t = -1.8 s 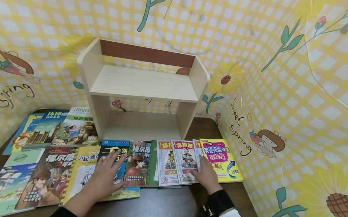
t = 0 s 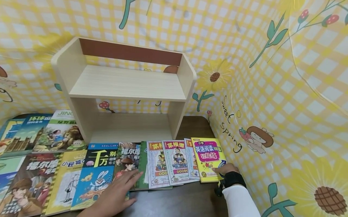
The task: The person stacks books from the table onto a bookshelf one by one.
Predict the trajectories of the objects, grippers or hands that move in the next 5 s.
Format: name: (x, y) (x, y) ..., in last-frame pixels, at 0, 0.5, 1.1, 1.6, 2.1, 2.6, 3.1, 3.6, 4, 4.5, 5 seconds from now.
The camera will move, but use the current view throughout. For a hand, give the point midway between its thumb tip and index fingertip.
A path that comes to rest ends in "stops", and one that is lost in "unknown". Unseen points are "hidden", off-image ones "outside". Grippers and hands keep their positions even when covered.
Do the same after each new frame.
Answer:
yellow English reading book: (210, 159) (209, 159) (208, 159) (200, 164) (173, 174) (155, 180) (149, 178) (144, 164) (139, 148) (134, 136) (129, 118)
left hand: (137, 184) (136, 185) (135, 185) (134, 184) (130, 174) (123, 172) (121, 174) (114, 165) (108, 156) (103, 147) (102, 131)

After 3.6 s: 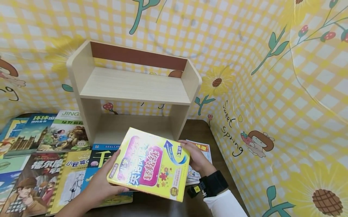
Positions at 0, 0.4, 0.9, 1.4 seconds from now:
yellow English reading book: (150, 164) (145, 149) (142, 136) (138, 120)
left hand: (121, 165) (115, 156) (112, 147) (110, 131)
right hand: (172, 143) (172, 140) (170, 140) (165, 132)

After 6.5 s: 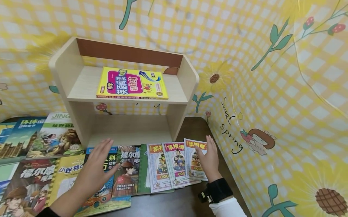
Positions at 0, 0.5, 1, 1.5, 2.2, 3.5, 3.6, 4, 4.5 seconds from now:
pale cartoon book with orange-red title banner: (196, 159) (196, 159) (197, 159) (197, 159) (198, 159) (198, 160) (198, 159) (195, 162) (171, 172)
left hand: (112, 152) (115, 164) (120, 172) (122, 173) (122, 175) (121, 177) (121, 178) stops
right hand: (196, 141) (203, 152) (202, 165) (200, 166) (199, 167) (201, 166) (202, 166) (203, 165) (184, 166)

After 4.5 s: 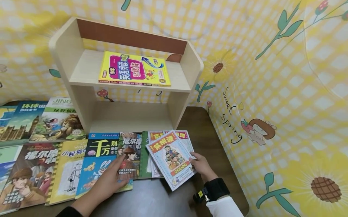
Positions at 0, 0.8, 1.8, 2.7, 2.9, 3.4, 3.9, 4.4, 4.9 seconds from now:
pale cartoon book with orange-red title banner: (172, 159) (149, 171) (145, 170) (139, 151) (138, 150) (136, 149) (135, 146) (136, 140) (135, 139)
left hand: (123, 166) (124, 165) (120, 167) (113, 155) (112, 154) (111, 152) (112, 150) (115, 144) (118, 144)
right hand: (184, 154) (162, 155) (159, 150) (161, 141) (157, 143) (153, 148) (151, 147) (149, 142) (147, 140)

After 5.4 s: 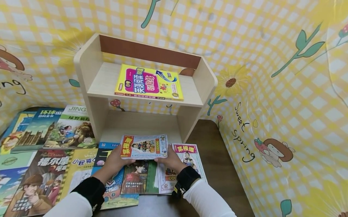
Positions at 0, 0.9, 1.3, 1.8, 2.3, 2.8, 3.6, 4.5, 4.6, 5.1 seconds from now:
pale cartoon book with orange-red title banner: (144, 146) (143, 138) (144, 137) (143, 134) (143, 132) (142, 131) (143, 128) stops
left hand: (128, 150) (125, 142) (123, 140) (121, 136) (122, 136) (122, 135) (125, 133) (125, 133) (125, 133) (121, 137)
right hand: (154, 151) (155, 144) (155, 143) (154, 140) (154, 137) (153, 135) (154, 134) (155, 134) (155, 134) (159, 141)

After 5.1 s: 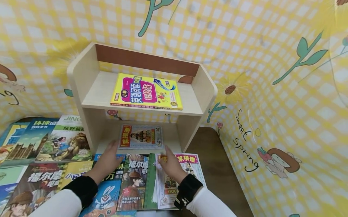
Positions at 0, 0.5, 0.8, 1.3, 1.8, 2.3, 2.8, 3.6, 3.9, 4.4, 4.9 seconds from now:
pale cartoon book with pink title banner: (189, 169) (189, 169) (189, 169) (190, 178) (189, 178) (190, 178) (184, 176) (183, 178) (182, 179) (166, 189) (153, 201)
left hand: (118, 147) (115, 161) (114, 169) (117, 180) (120, 182) (120, 183) (120, 185) (120, 188) (122, 190) (123, 190) (126, 191)
right hand: (158, 151) (181, 166) (191, 176) (192, 183) (192, 184) (191, 183) (186, 182) (190, 178) (193, 175) (179, 176) (165, 180)

